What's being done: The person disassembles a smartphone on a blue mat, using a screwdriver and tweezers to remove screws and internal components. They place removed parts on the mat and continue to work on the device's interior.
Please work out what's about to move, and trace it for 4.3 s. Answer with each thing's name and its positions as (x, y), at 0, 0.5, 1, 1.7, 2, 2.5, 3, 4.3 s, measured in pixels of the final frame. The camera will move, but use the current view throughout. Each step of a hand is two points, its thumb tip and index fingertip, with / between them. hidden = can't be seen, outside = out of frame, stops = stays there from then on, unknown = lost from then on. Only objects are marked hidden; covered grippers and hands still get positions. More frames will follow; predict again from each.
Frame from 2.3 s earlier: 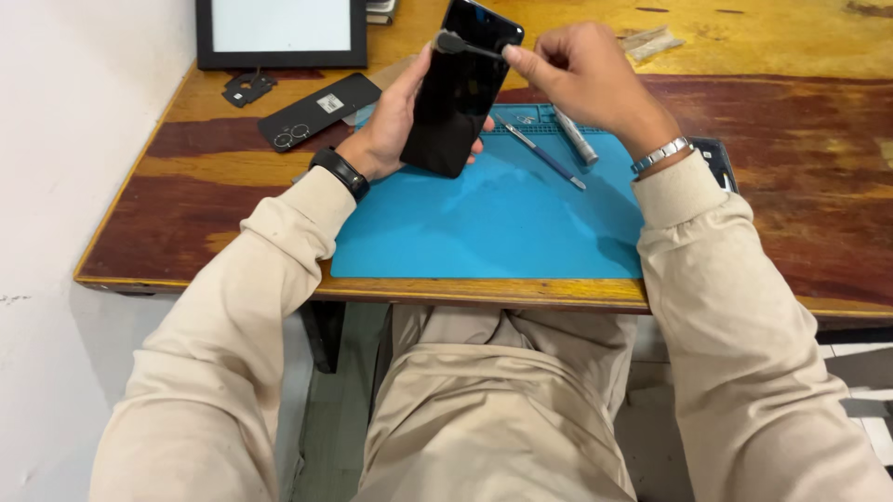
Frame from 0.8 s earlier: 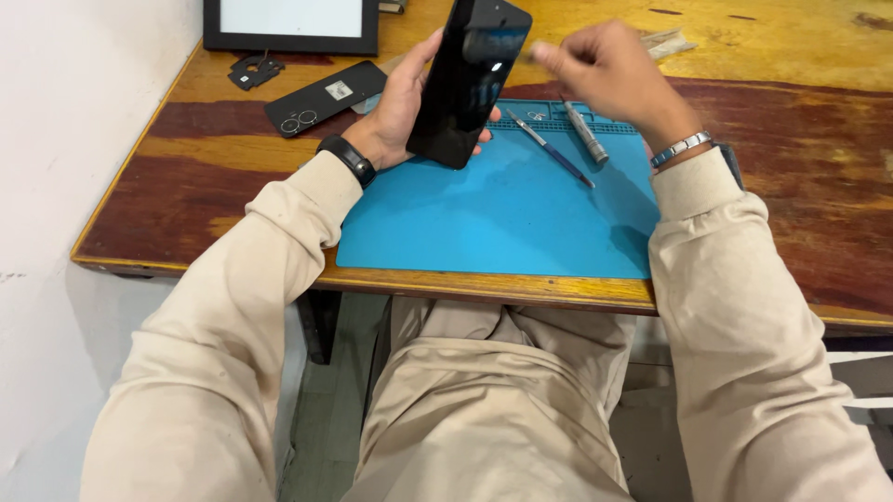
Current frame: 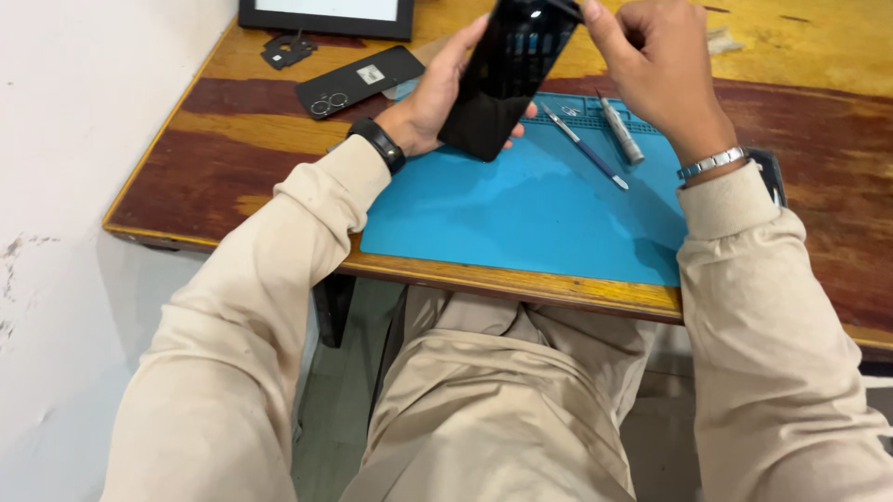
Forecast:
black smartphone with exposed battery: (511, 72) (507, 74) (522, 72) (515, 70) (508, 72) (507, 72) (520, 72) (375, 72)
small black cleaning brush: (575, 11) (564, 7) (532, 118) (554, 96) (501, 140) (503, 137) (565, 65) (603, 105)
left hand: (476, 17)/(537, 69) (476, 18)/(538, 66) (489, 21)/(544, 64) (487, 18)/(521, 69) (484, 13)/(522, 37) (480, 22)/(526, 29) (495, 26)/(523, 90) (396, 107)/(354, 64)
right hand: (590, 10)/(629, 66) (578, 11)/(617, 69) (551, 113)/(598, 104) (573, 92)/(623, 74) (519, 136)/(566, 123) (522, 137)/(569, 125) (577, 73)/(615, 77) (609, 121)/(627, 121)

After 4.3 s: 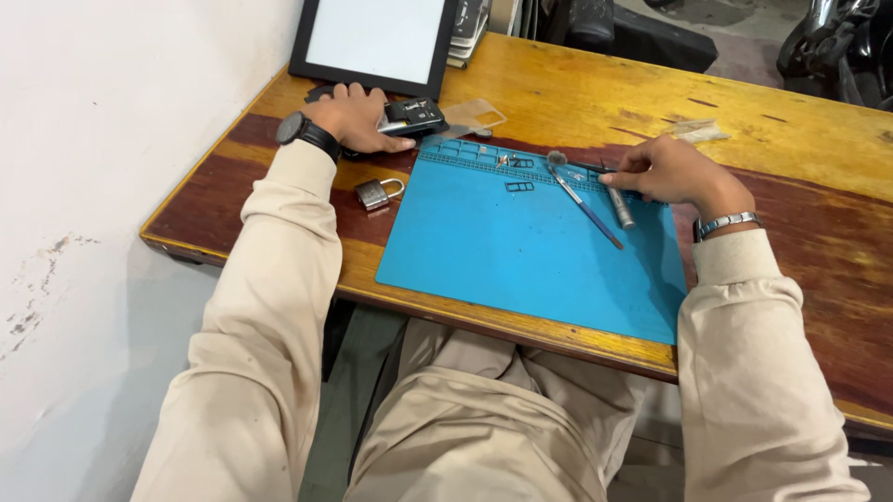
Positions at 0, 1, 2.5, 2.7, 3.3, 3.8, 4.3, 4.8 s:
black smartphone with exposed battery: (393, 120) (382, 125) (342, 119) (349, 113) (355, 121) stops
small black cleaning brush: (597, 169) (597, 172) (596, 166) (599, 167) (605, 165) (698, 150) (724, 157) (740, 161)
pale square camera lens cover: (713, 229) (713, 229) (713, 229) (713, 229) (713, 229) (713, 229) (713, 229) (692, 217)
left hand: (409, 152)/(373, 110) (398, 143)/(409, 129) (401, 129)/(405, 126) (402, 133)/(400, 124) (514, 227)/(510, 217) (521, 257)/(525, 250) (523, 246)/(521, 243) (448, 168)/(443, 170)
right hand: (602, 183)/(618, 184) (605, 185)/(618, 186) (602, 182)/(617, 184) (605, 183)/(620, 184) (614, 174)/(630, 173) (713, 152)/(715, 168) (734, 167)/(746, 186) (694, 225)/(760, 230)

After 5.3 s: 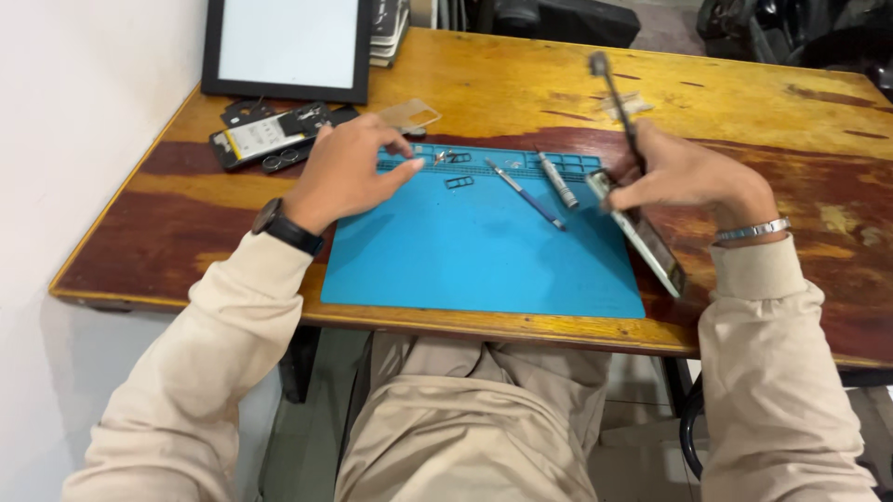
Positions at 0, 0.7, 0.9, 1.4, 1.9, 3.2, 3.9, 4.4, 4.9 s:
small black cleaning brush: (619, 112) (517, 114) (610, 106) (584, 137) (589, 232) (495, 220) (638, 107) (605, 127) (597, 129)
opened smartphone with pale-edged frame: (639, 234) (493, 241) (493, 241) (493, 241) (493, 245) (479, 256) stops
pale square camera lens cover: (601, 183) (431, 261) stops
silver precision screwdriver: (557, 180) (557, 180) (557, 180) (557, 180) (557, 180) (557, 180) (608, 117) (579, 152) (603, 138)
left hand: (416, 171)/(404, 162) (439, 81)/(434, 92) (435, 110)/(415, 124) (446, 172)/(428, 156) (453, 270)/(465, 210) (439, 219)/(430, 219) (403, 152)/(394, 142) (387, 147)/(386, 137) (450, 203)/(439, 170)
right hand: (603, 210)/(619, 150) (516, 134)/(543, 140) (600, 124)/(627, 131) (595, 145)/(600, 163) (598, 231)/(626, 226) (503, 215)/(538, 223) (624, 131)/(641, 116) (612, 157)/(611, 144) (603, 123)/(620, 150)

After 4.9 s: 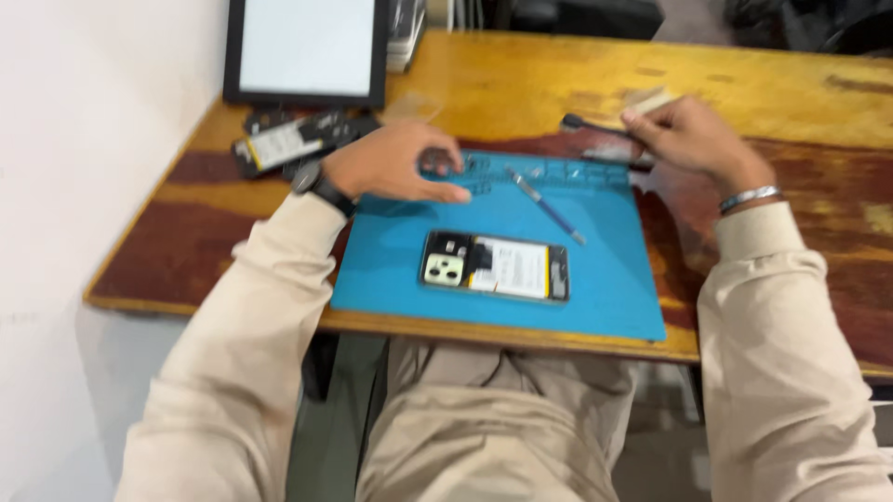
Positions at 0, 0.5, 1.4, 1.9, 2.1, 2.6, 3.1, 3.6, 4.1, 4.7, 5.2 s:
small black cleaning brush: (614, 131) (618, 127) (663, 183) (540, 213) (555, 212) (524, 211) (474, 217) (460, 210) (486, 207) (523, 211) (548, 213)
opened smartphone with pale-edged frame: (494, 268) (488, 255) (467, 243) stops
pale square camera lens cover: (444, 269) (434, 261) (417, 246) (414, 249) (414, 249) (414, 249) (414, 249) (414, 249) (412, 247) (413, 197) (439, 196)
left hand: (463, 209)/(452, 175) (484, 289)/(492, 226) (477, 265)/(467, 220) (459, 138)/(422, 192) (455, 174)/(414, 204) (463, 196)/(417, 214) (467, 188)/(421, 209) (461, 180)/(420, 200) (422, 267)/(414, 235) (423, 190)/(420, 186) (452, 185)/(445, 181)
right hand: (621, 125)/(638, 152) (612, 140)/(637, 134) (660, 187)/(697, 194) (546, 212)/(583, 222) (560, 212)/(602, 217) (534, 212)/(580, 216) (489, 213)/(509, 217) (482, 215)/(498, 216) (508, 210)/(530, 214) (540, 210)/(561, 219) (565, 215)/(605, 223)

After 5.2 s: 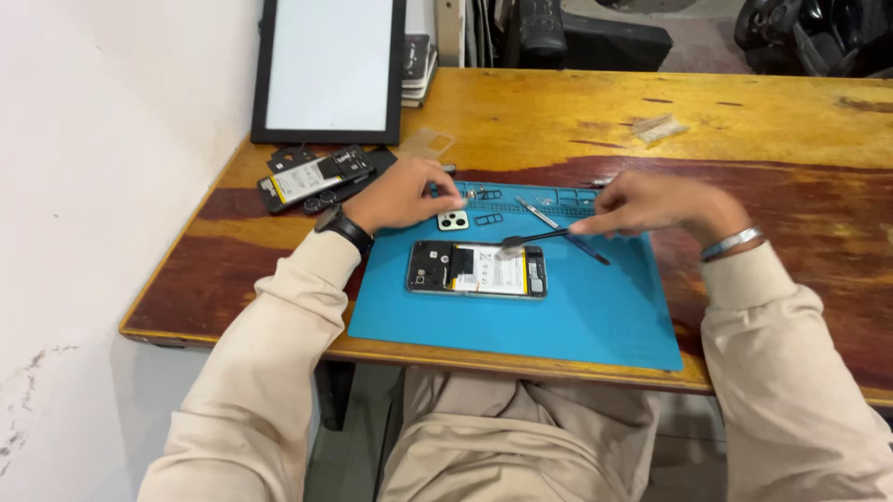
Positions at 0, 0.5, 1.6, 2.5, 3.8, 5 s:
small black cleaning brush: (558, 233) (580, 232) (569, 256) (497, 264) (467, 253) (512, 234)
right hand: (575, 235)/(616, 241) (596, 235)/(635, 244) (584, 253)/(622, 255) (525, 250)/(524, 267) (501, 251)/(540, 263) (544, 233)/(603, 240)

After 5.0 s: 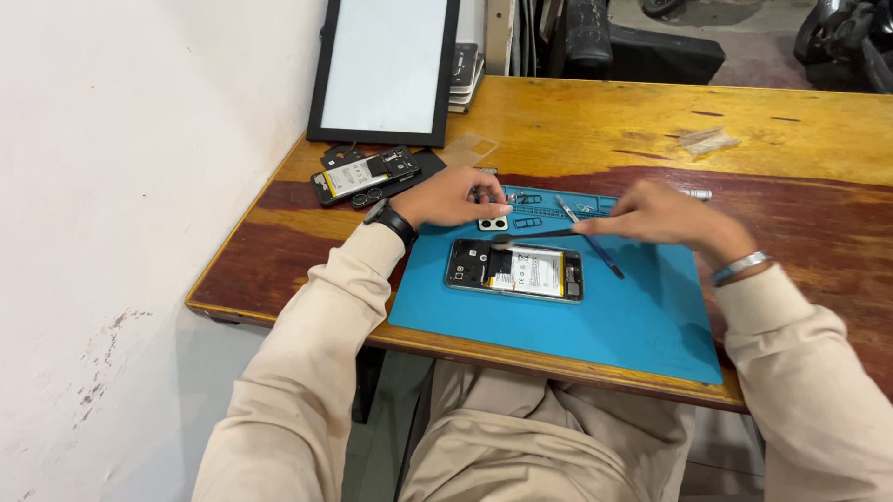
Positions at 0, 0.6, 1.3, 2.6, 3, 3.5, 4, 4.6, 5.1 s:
small black cleaning brush: (550, 234) (579, 234) (617, 238) (571, 265) (522, 269) (520, 262) (526, 233) stops
right hand: (583, 234)/(643, 244) (613, 230)/(644, 225) (647, 230)/(681, 219) (604, 258)/(647, 260) (559, 262)/(601, 260) (560, 250)/(579, 261) (561, 229)/(591, 239) (565, 232)/(591, 249) (564, 228)/(589, 242)

